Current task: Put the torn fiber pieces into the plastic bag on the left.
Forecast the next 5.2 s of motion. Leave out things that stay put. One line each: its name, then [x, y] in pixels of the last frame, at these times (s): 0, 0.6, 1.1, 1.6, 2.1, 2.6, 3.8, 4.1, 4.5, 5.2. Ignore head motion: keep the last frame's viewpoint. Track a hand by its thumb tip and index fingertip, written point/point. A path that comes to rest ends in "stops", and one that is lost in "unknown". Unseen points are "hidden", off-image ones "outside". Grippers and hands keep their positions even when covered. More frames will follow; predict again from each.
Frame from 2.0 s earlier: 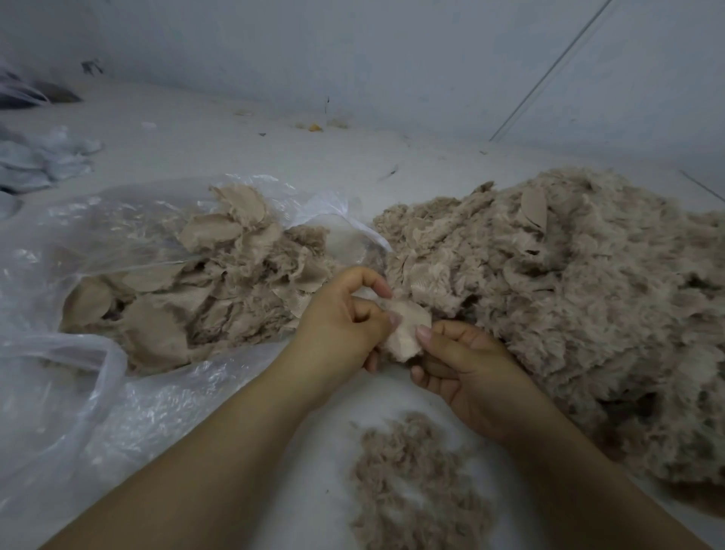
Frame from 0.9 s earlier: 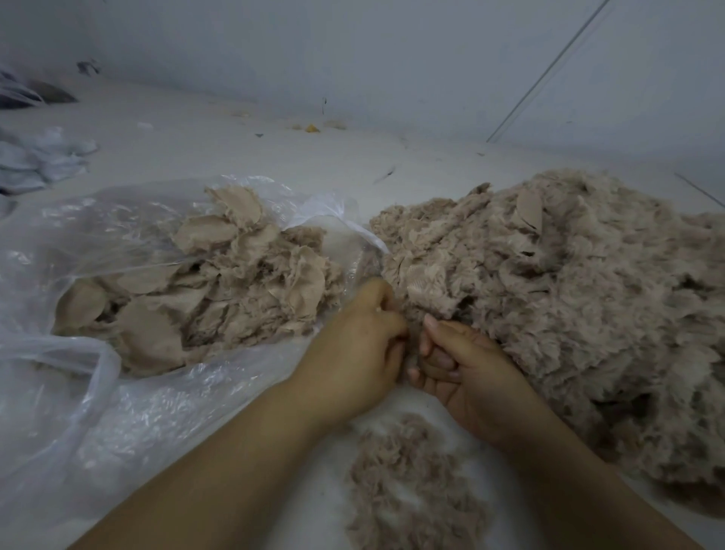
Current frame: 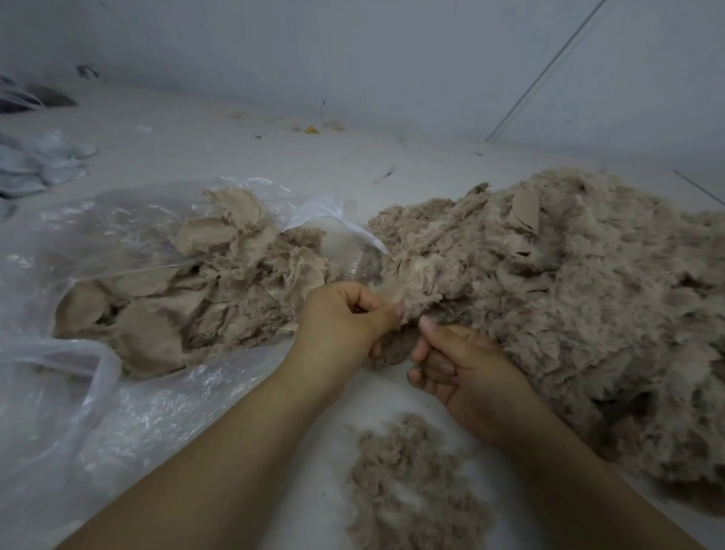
beige fiber piece: [408, 295] [397, 314] [394, 320] [398, 359] [397, 362] [402, 354] [400, 322] [315, 275] [313, 277] [309, 280]
left hand: [401, 303]/[385, 321] [387, 326]/[370, 355] [394, 328]/[374, 339] [413, 304]/[372, 342] [386, 305]/[388, 327] [416, 381]/[375, 399] [375, 306]/[394, 304] [298, 261]/[316, 266] [313, 304]/[317, 299] [389, 307]/[379, 329]
right hand: [423, 319]/[415, 354] [419, 327]/[402, 296] [423, 326]/[403, 305] [412, 341]/[398, 349] [410, 346]/[398, 356] [421, 330]/[411, 340] [425, 316]/[415, 337] [425, 319]/[404, 335] [428, 315]/[403, 329] [429, 313]/[410, 295]

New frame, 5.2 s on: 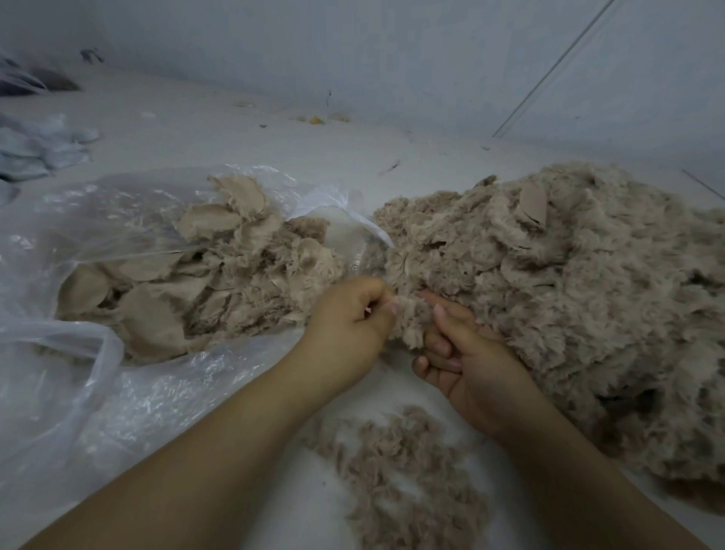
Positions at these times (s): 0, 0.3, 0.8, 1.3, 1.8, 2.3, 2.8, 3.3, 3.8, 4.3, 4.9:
beige fiber piece: [409, 318] [407, 316] [402, 320] [406, 327] [401, 316] [398, 310] [396, 321] [415, 318] [419, 336] [427, 357] [419, 344]
left hand: [393, 299]/[383, 320] [385, 296]/[377, 321] [381, 334]/[400, 300] [390, 311]/[393, 320] [376, 285]/[384, 298] [371, 274]/[380, 289] [353, 274]/[365, 279] [324, 264]/[339, 265] [398, 318]/[410, 308] [374, 290]/[383, 289] [349, 277]/[360, 269]
right hand: [434, 306]/[414, 288] [435, 305]/[413, 290] [428, 308]/[410, 297] [427, 308]/[411, 300] [425, 307]/[407, 302] [424, 309]/[438, 329] [416, 323]/[418, 329] [426, 320]/[443, 337] [416, 317]/[411, 323] [411, 330]/[418, 324] [417, 324]/[420, 324]

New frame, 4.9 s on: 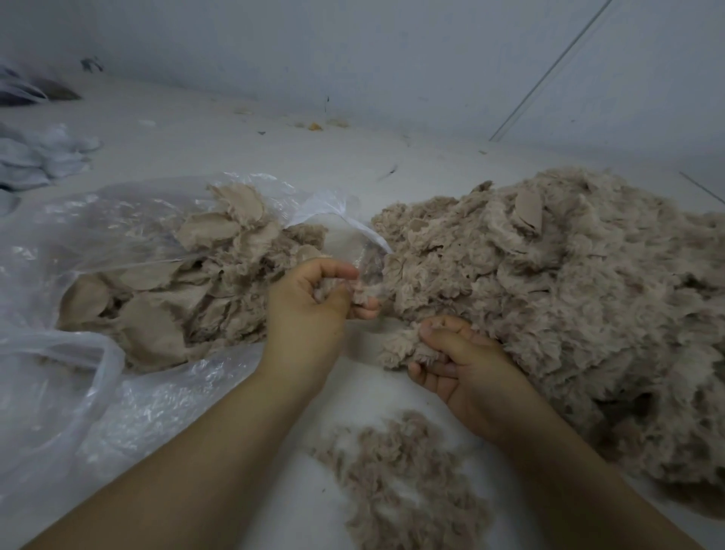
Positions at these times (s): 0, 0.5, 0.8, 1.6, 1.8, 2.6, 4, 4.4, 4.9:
beige fiber piece: [417, 349] [423, 352] [434, 363] [424, 353] [416, 347] [410, 335] [301, 285] stops
left hand: [347, 283]/[358, 275] [361, 323]/[382, 307] [421, 321]/[418, 324] [395, 321]/[414, 313] [395, 304]/[411, 297] [401, 299]/[404, 292] [384, 320]/[382, 334] [405, 320]/[419, 328] [390, 315]/[418, 306]
right hand: [415, 329]/[417, 329] [425, 316]/[425, 338] [428, 312]/[435, 357] [425, 313]/[395, 317] [428, 310]/[395, 313] [412, 331]/[411, 346] [418, 331]/[400, 313] [413, 331]/[396, 322] [409, 335]/[389, 333]

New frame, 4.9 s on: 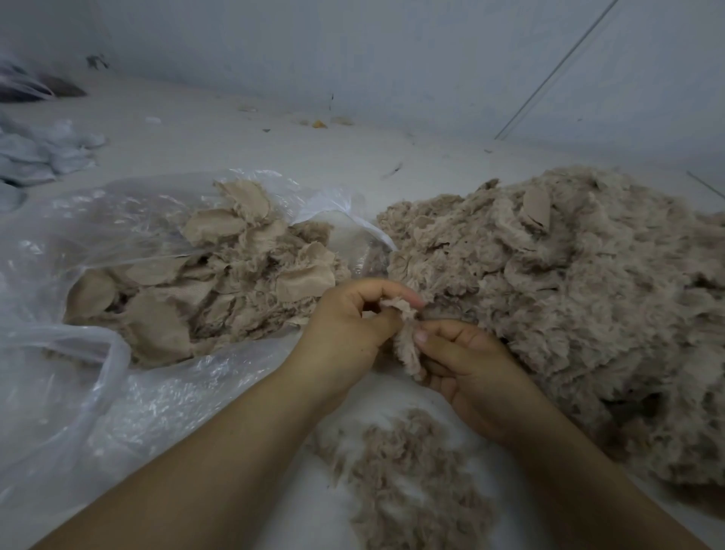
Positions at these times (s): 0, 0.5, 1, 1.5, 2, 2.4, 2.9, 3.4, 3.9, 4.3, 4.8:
beige fiber piece: [408, 340] [413, 336] [419, 345] [415, 342] [415, 350] [421, 340] [419, 336] [397, 308] [411, 295] [369, 278] [325, 267]
left hand: [395, 313]/[424, 304] [394, 305]/[412, 302] [409, 317]/[414, 315] [431, 326]/[416, 319] [388, 301]/[398, 310] [411, 384]/[402, 408] [410, 320]/[386, 344] [379, 288]/[379, 300] [395, 297]/[400, 304] [338, 277]/[344, 275] [302, 287]/[303, 285]
right hand: [414, 334]/[394, 332] [424, 326]/[407, 333] [418, 329]/[397, 334] [423, 326]/[394, 344] [421, 327]/[410, 347] [431, 317]/[459, 348] [426, 317]/[427, 345] [422, 325]/[422, 341] [424, 323]/[418, 336] [419, 349]/[419, 353] [418, 335]/[434, 355]

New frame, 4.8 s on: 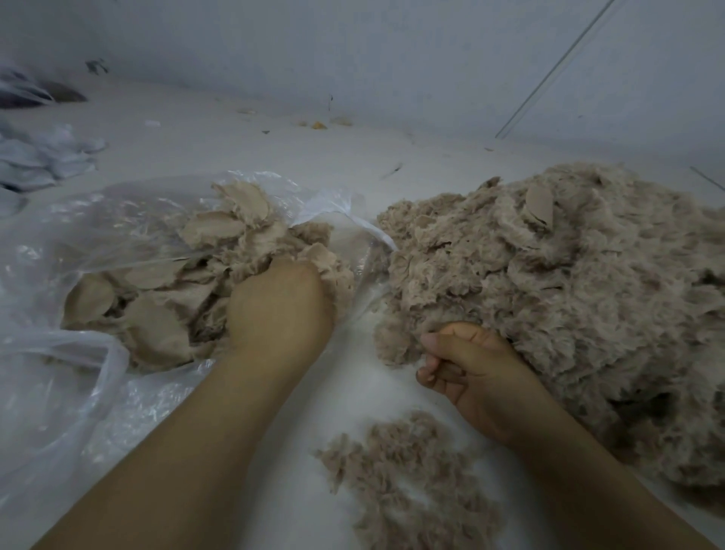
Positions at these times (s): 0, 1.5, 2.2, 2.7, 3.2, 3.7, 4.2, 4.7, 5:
beige fiber piece: [325, 269] [303, 284] [303, 284] [303, 284] [303, 284] [303, 284] [303, 284] hidden hidden
beige fiber piece: hidden [413, 340] [416, 338] [429, 338] [424, 333] [431, 332] [422, 321] [325, 278] [323, 275]
left hand: [303, 289]/[304, 286] [402, 304]/[405, 327] [400, 297]/[384, 334] [442, 358]/[406, 375] [414, 361]/[413, 348] [419, 370]/[394, 388] [406, 311]/[409, 308] [299, 286]/[295, 289] [301, 297]/[301, 302]
right hand: [420, 336]/[437, 356] [425, 328]/[405, 335] [434, 315]/[432, 339] [443, 309]/[434, 346] [429, 323]/[400, 328] [430, 322]/[428, 328] [420, 324]/[402, 324] [421, 329]/[412, 336] [420, 326]/[413, 332]

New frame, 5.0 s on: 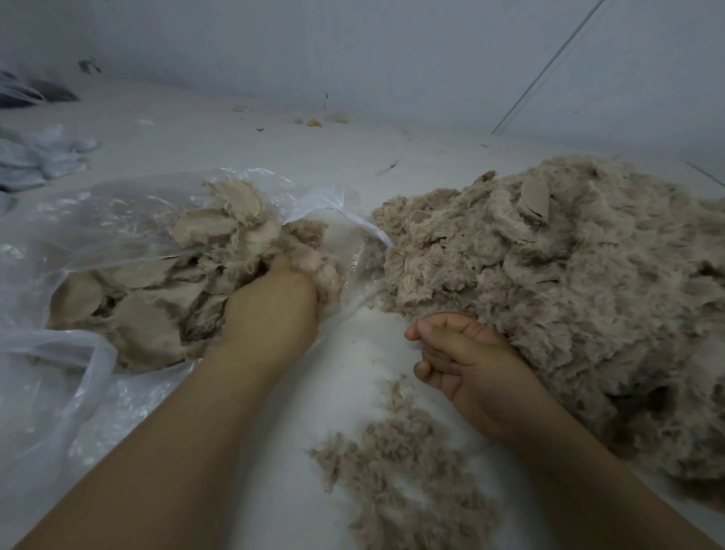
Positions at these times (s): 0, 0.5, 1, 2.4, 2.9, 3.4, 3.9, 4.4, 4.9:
beige fiber piece: [317, 272] [305, 259] [283, 264] stops
beige fiber piece: hidden hidden hidden [413, 305] [398, 310] [406, 288] [420, 313] [415, 325] [423, 336]
left hand: [296, 295]/[295, 299] [324, 297]/[327, 294] [412, 306]/[412, 252] [387, 337]/[395, 356] [371, 350]/[378, 359] [431, 314]/[417, 303] [416, 320]/[404, 360] [416, 308]/[404, 353] [412, 312]/[413, 331]
right hand: [416, 322]/[409, 328] [418, 322]/[408, 331] [441, 300]/[425, 331] [451, 294]/[435, 272] [445, 297]/[428, 278] [433, 305]/[419, 293] [442, 298]/[424, 274] [429, 311]/[419, 317] [430, 299]/[430, 337]

